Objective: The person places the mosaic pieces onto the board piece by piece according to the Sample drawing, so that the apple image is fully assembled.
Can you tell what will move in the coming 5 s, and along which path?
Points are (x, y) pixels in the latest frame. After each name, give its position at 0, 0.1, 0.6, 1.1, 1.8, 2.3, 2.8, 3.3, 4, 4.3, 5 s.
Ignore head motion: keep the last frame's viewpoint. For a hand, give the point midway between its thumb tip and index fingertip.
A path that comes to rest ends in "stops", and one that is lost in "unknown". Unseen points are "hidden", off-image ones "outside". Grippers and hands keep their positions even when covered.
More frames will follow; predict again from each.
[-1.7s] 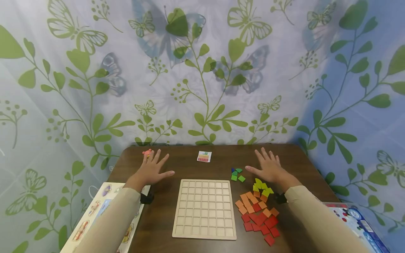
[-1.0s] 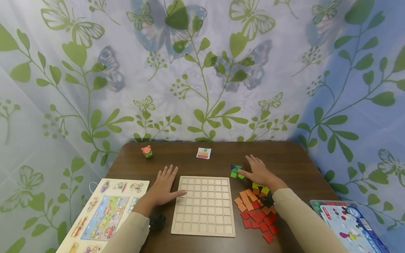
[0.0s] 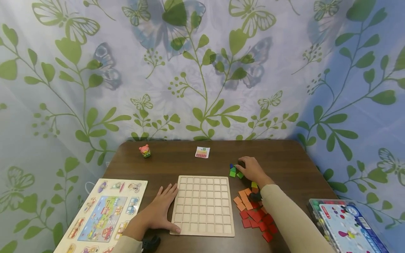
dark green quarter-circle tile: (237, 166) (237, 166) (237, 166) (237, 166) (236, 165) (225, 166) (216, 171) (208, 175) (203, 180) stops
right hand: (240, 164) (240, 164) (240, 166) (240, 168) (240, 167) (228, 167) (219, 172) (211, 176) (206, 181) stops

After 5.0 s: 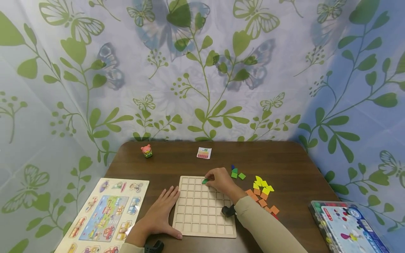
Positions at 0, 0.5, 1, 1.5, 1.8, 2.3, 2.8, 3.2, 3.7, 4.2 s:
light green square tile: (242, 176) (242, 176) (242, 176) (242, 176) (242, 176) (242, 176) (238, 174) (230, 177) (225, 179) (227, 181)
right hand: (208, 183) (216, 175) (236, 171) (242, 179) (243, 178) (243, 178) (239, 177) (232, 179) (225, 180) (228, 183)

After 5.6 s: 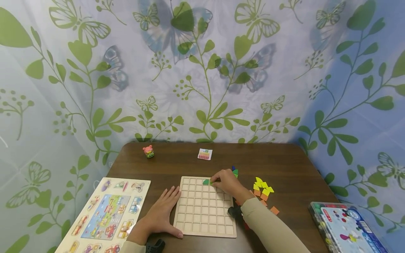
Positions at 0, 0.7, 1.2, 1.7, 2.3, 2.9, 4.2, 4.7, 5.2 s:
light green square tile: (236, 176) (236, 176) (236, 176) (236, 176) (236, 176) (233, 176) (223, 177) (212, 185) (206, 188)
right hand: (214, 185) (222, 178) (238, 170) (240, 172) (239, 174) (237, 179) (225, 180) (214, 185) (208, 190)

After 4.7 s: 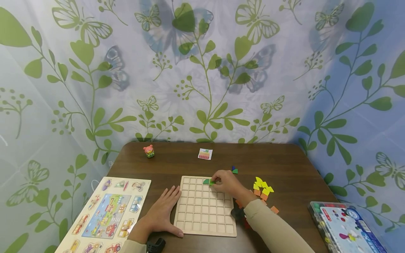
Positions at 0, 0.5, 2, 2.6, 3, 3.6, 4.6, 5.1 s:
dark green quarter-circle tile: (235, 171) (235, 171) (235, 171) (234, 172) (234, 172) (238, 174) (227, 177) (217, 183)
right hand: (214, 185) (208, 190) (236, 169) (238, 173) (239, 174) (240, 175) (229, 177) (220, 182)

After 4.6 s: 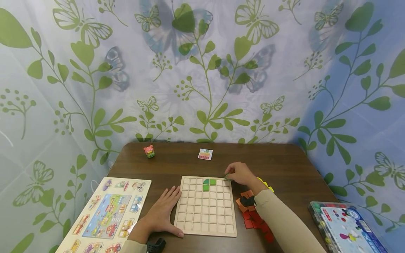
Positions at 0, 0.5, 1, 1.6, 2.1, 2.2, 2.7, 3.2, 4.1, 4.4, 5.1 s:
dark green quarter-circle tile: (227, 177) (217, 184) (212, 186) stops
small dark blue tile: (233, 168) (233, 168) (233, 168) (233, 168) (233, 168) (233, 168) (233, 168) (233, 168) (231, 168) (231, 168) (214, 176)
right hand: (229, 177) (220, 182) (215, 186) (214, 188) (214, 188) (214, 188) (219, 178) (233, 169) (232, 169) (232, 168) (216, 175)

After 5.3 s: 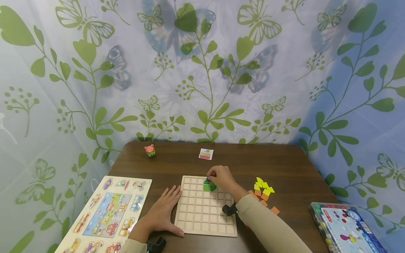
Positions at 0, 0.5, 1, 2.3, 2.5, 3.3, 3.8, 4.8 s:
small dark blue tile: (209, 179) (202, 185) (200, 188) stops
right hand: (211, 178) (203, 185) (201, 187) (202, 187) (202, 186) (234, 176) (256, 174) (259, 179)

